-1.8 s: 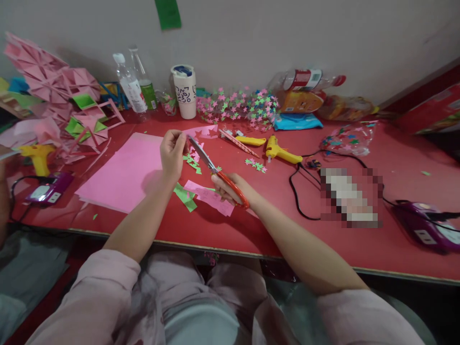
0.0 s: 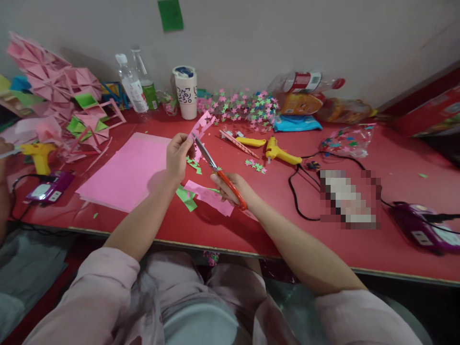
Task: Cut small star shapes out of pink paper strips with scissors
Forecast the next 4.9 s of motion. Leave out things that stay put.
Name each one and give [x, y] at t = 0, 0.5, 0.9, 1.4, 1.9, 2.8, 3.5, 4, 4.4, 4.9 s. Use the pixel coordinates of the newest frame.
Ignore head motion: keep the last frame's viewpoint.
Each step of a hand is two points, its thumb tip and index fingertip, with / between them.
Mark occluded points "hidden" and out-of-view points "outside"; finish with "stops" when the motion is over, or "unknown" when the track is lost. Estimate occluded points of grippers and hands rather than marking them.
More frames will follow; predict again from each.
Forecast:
pink paper strip with jagged cutouts: [203, 125] [202, 135] [190, 137] [194, 140] [194, 140] [194, 141] [196, 142] [196, 142] [195, 142] [204, 143]

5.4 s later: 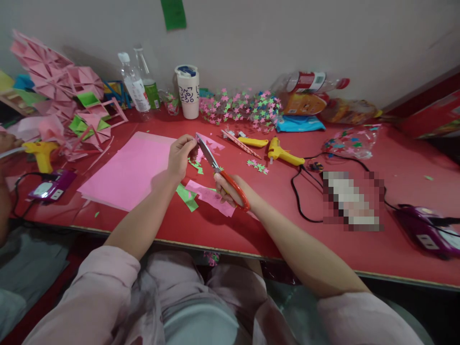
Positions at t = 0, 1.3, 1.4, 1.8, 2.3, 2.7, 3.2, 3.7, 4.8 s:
red-handled scissors: [221, 172] [231, 163] [238, 158] [241, 155] [238, 156] [236, 157] [236, 157] [238, 157] [234, 159]
pink paper strip with jagged cutouts: [211, 144] [203, 145] [208, 151] [228, 155] [228, 155] [228, 155] [202, 146] [202, 151] [202, 151]
long pink paper strip: [205, 193] [205, 193] [205, 193] [205, 193] [205, 193] [205, 193] [205, 193] [212, 198] [211, 174]
left hand: [195, 141]/[195, 148] [190, 140]/[190, 144] [196, 143]/[196, 148] [210, 159]/[209, 164] [215, 169]/[211, 176] [219, 165]/[212, 174] [198, 147]/[196, 147] [206, 192]/[207, 187] [218, 173]/[218, 175]
right hand: [211, 173]/[220, 189] [218, 164]/[227, 178] [222, 162]/[233, 174] [226, 167]/[236, 171] [222, 168]/[232, 172] [221, 169]/[231, 172] [223, 166]/[232, 173] [222, 163]/[231, 172] [223, 174]/[229, 176]

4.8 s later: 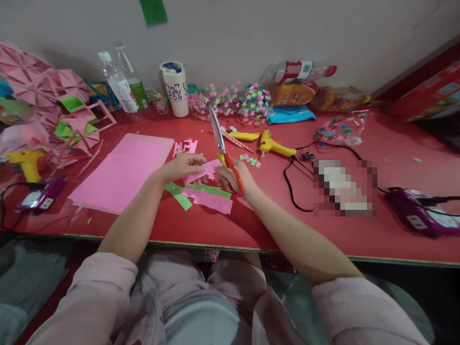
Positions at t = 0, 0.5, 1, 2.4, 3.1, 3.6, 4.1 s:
red-handled scissors: [224, 154] [244, 143] [227, 153] [212, 167] stops
long pink paper strip: [203, 171] [209, 152] [196, 159] [166, 143] stops
left hand: [209, 169]/[210, 172] [206, 159]/[206, 159] [211, 158]/[207, 171] [182, 135]/[186, 146] stops
right hand: [215, 170]/[220, 172] [224, 155]/[235, 171] [211, 160]/[222, 171] [202, 170]/[213, 183] stops

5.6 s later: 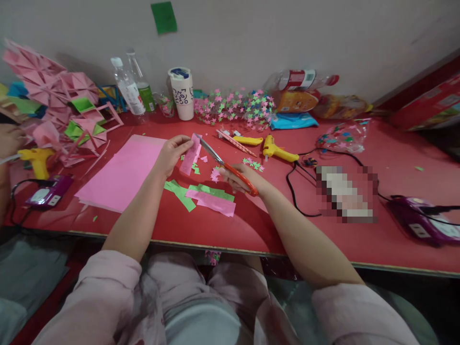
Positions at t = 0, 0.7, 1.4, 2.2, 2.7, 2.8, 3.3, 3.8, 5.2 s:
red-handled scissors: [226, 166] [219, 168] [218, 170] [246, 146] [237, 152] [234, 153] [217, 169] stops
long pink paper strip: [190, 154] [191, 156] [192, 155] [207, 168] [203, 155] [202, 154] [174, 140] [170, 138] [170, 133]
left hand: [194, 143]/[193, 143] [192, 141]/[190, 145] [192, 141]/[189, 145] [216, 167]/[219, 168] [219, 168]/[218, 173] [217, 167]/[216, 172] [193, 141]/[197, 146] [189, 139]/[193, 145] [189, 136]/[191, 144]
right hand: [214, 170]/[227, 180] [212, 168]/[220, 184] [207, 170]/[220, 185] [228, 160]/[237, 169] [220, 164]/[227, 174] [219, 163]/[225, 174] [207, 177]/[220, 184] [208, 176]/[219, 186] [207, 172]/[218, 184]

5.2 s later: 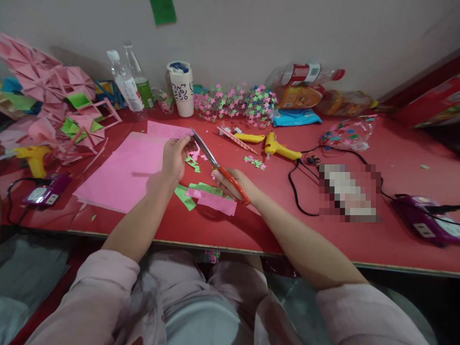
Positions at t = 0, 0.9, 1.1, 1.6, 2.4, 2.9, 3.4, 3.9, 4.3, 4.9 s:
long pink paper strip: [170, 130] [170, 117] [170, 117] [170, 116] [170, 118] [170, 118] [167, 121] [165, 130] [169, 136] [170, 137]
left hand: [189, 133]/[192, 141] [189, 134]/[190, 139] [188, 134]/[190, 139] [189, 134]/[189, 141] [188, 136]/[189, 141] [188, 137]/[189, 141] [184, 134]/[183, 144] [188, 134]/[190, 145] [190, 135]/[194, 149] [192, 135]/[196, 148]

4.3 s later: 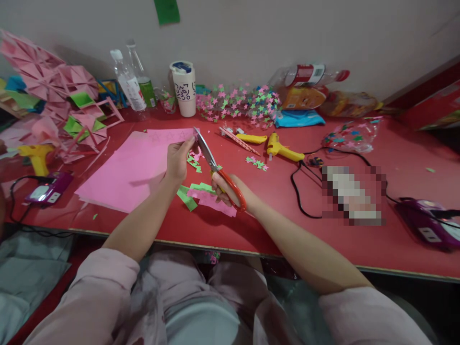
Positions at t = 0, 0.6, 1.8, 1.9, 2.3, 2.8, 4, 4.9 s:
long pink paper strip: [171, 136] [172, 137] [177, 114] [182, 108] [188, 108] [193, 112] [200, 111] [197, 110]
left hand: [193, 135]/[196, 149] [194, 135]/[198, 149] [190, 133]/[189, 137] [187, 131]/[186, 136] [188, 130]/[187, 138] stops

